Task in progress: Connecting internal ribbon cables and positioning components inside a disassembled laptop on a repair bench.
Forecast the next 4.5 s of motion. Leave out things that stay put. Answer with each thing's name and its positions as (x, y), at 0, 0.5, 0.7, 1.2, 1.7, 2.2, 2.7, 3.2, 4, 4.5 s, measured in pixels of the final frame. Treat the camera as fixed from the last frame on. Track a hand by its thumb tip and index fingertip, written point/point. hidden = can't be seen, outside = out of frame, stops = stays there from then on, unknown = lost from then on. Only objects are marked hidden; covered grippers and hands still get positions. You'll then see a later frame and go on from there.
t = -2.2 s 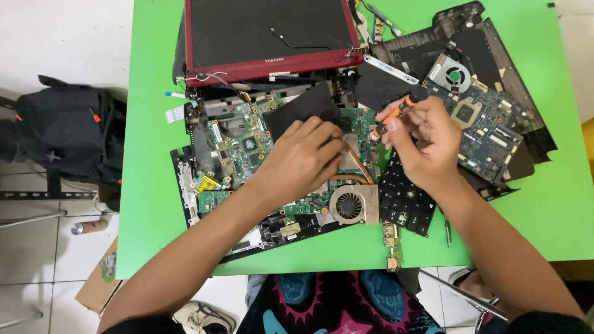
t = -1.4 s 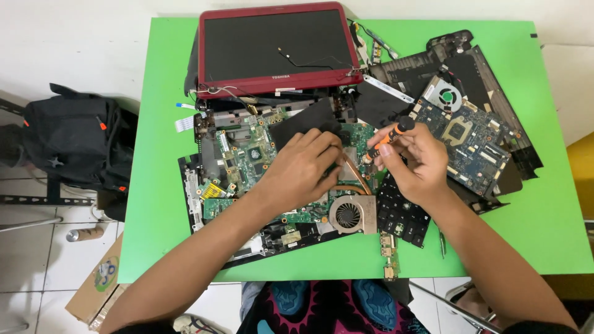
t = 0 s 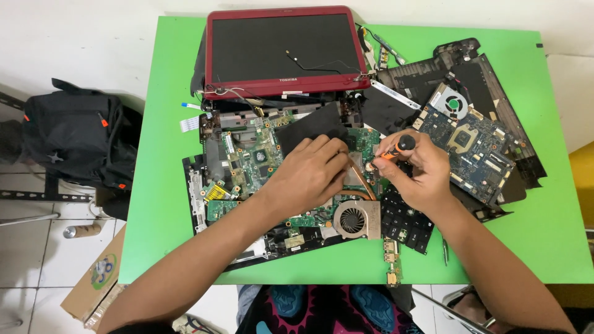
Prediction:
orange and black precision screwdriver: (389, 154) (390, 152) (387, 151) (383, 150) (384, 151) (384, 149) (378, 145) (388, 152) (395, 156) (393, 155)
left hand: (347, 173)/(343, 166) (348, 173)/(343, 166) (347, 174)/(342, 166) (345, 173)/(342, 166) (346, 174)/(341, 167) (361, 172)/(365, 156) (375, 166)/(380, 148) (374, 174)/(382, 158) (377, 172)/(382, 162) (374, 172)/(378, 161)
right hand: (379, 157)/(388, 151) (380, 158)/(388, 148) (382, 155)/(384, 147) (383, 157)/(375, 142) (381, 156)/(374, 145) (376, 157)/(374, 149) (384, 146)/(392, 113) (382, 158)/(401, 142) (385, 155)/(411, 151) (388, 155)/(410, 148)

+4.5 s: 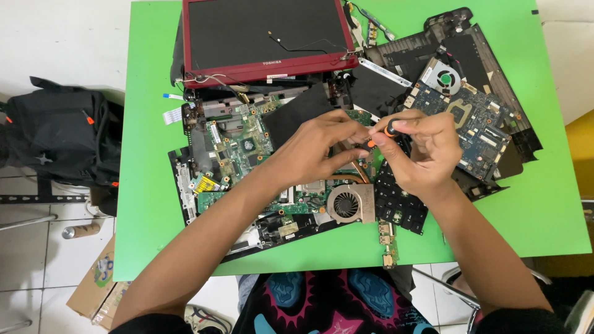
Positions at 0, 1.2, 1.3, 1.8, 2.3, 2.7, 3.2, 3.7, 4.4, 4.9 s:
left hand: (364, 155)/(367, 143) (365, 152)/(372, 135) (364, 154)/(370, 140) (361, 152)/(363, 136) (363, 150)/(363, 135) (361, 147)/(363, 134) (362, 152)/(364, 132) (358, 146)/(364, 132) (362, 154)/(367, 139) (363, 149)/(366, 129)
right hand: (376, 136)/(399, 127) (387, 132)/(397, 122) (375, 140)/(397, 122) (377, 131)/(387, 111) (375, 131)/(383, 110) (377, 131)/(396, 104) (377, 138)/(381, 106) (374, 133)/(396, 94) (366, 145)/(381, 112) (374, 130)/(388, 97)

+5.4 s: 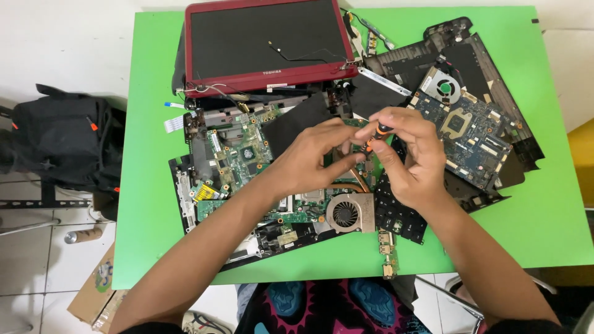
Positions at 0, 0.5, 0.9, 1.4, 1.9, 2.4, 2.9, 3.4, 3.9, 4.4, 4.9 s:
orange and black precision screwdriver: (375, 138) (371, 141) (376, 137) (369, 137) (374, 136) (373, 136) (373, 137) (377, 136) (397, 129) (415, 121) (411, 121)
left hand: (360, 158)/(368, 142) (358, 162)/(372, 144) (364, 158)/(372, 142) (366, 159)/(367, 140) (361, 155)/(372, 139) (366, 155)/(372, 138) (363, 156)/(369, 135) (365, 158)/(366, 139) (360, 154)/(359, 146) (348, 164)/(350, 166) (353, 162)/(349, 163)
right hand: (373, 139)/(379, 116) (369, 147)/(374, 125) (374, 139)/(381, 113) (374, 138)/(380, 111) (369, 137)/(383, 110) (370, 142)/(383, 114) (376, 140)/(380, 113) (378, 136)/(382, 115) (409, 123)/(426, 95) (433, 112)/(454, 89) (425, 113)/(445, 91)

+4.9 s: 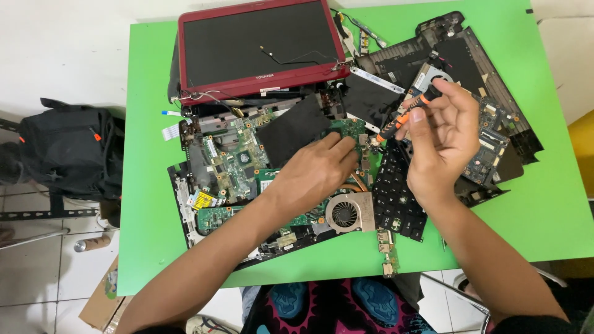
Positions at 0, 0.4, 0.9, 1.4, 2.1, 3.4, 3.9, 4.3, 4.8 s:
orange and black precision screwdriver: (403, 119) (400, 120) (398, 121) (393, 123) (378, 135) (375, 142) (376, 138) (373, 137) (372, 141)
left hand: (349, 162)/(345, 163) (355, 166)/(347, 162) (333, 164)/(343, 167) (357, 166)/(344, 166) (354, 148)/(365, 145) (356, 153)/(368, 144) (350, 146)/(368, 141) (353, 156)/(369, 140) (359, 156)/(373, 139)
right hand: (417, 110)/(436, 88) (414, 112)/(431, 90) (412, 113)/(430, 90) (406, 113)/(421, 91) (391, 129)/(400, 104) (382, 142)/(394, 121) (377, 137)/(396, 113) (366, 134)/(383, 113) (366, 141)/(383, 118)

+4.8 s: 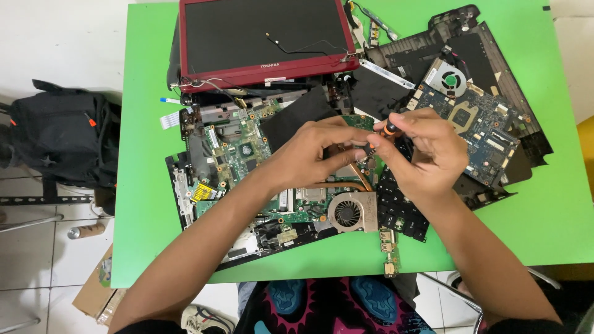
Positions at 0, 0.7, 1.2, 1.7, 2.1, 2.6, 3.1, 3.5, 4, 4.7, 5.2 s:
left hand: (366, 153)/(382, 136) (369, 160)/(372, 143) (369, 156)/(375, 139) (366, 155)/(377, 134) (370, 157)/(375, 135) (370, 158)/(375, 136) (365, 154)/(374, 138) (369, 161)/(368, 141) (368, 159)/(371, 144) (368, 154)/(382, 136) (368, 160)/(369, 142)
right hand: (375, 138)/(394, 114) (383, 135)/(397, 116) (381, 140)/(389, 118) (383, 134)/(387, 117) (378, 135)/(391, 116) (375, 139)/(389, 117) (381, 137)/(389, 111) (381, 135)/(383, 117) (377, 140)/(390, 117) (385, 132)/(393, 113) (385, 139)/(387, 120)

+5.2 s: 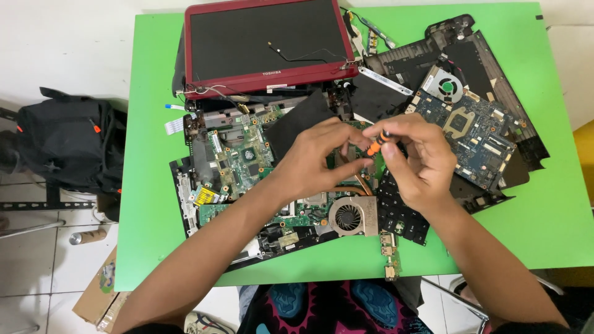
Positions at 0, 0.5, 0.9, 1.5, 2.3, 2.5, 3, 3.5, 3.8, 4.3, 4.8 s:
left hand: (367, 164)/(368, 146) (369, 158)/(378, 140) (372, 164)/(374, 144) (370, 159)/(378, 147) (372, 162)/(378, 149) (367, 154)/(376, 147) (367, 157)/(375, 147) (371, 162)/(372, 150) (371, 158)/(377, 148) (369, 165)/(365, 151) (364, 155)/(372, 148)
right hand: (383, 143)/(384, 125) (388, 138)/(393, 122) (384, 144)/(396, 132) (381, 144)/(398, 125) (384, 145)/(396, 131) (389, 137)/(396, 126) (381, 142)/(398, 127) (384, 141)/(393, 123) (374, 152)/(392, 121) (375, 146)/(380, 130) (382, 140)/(395, 120)

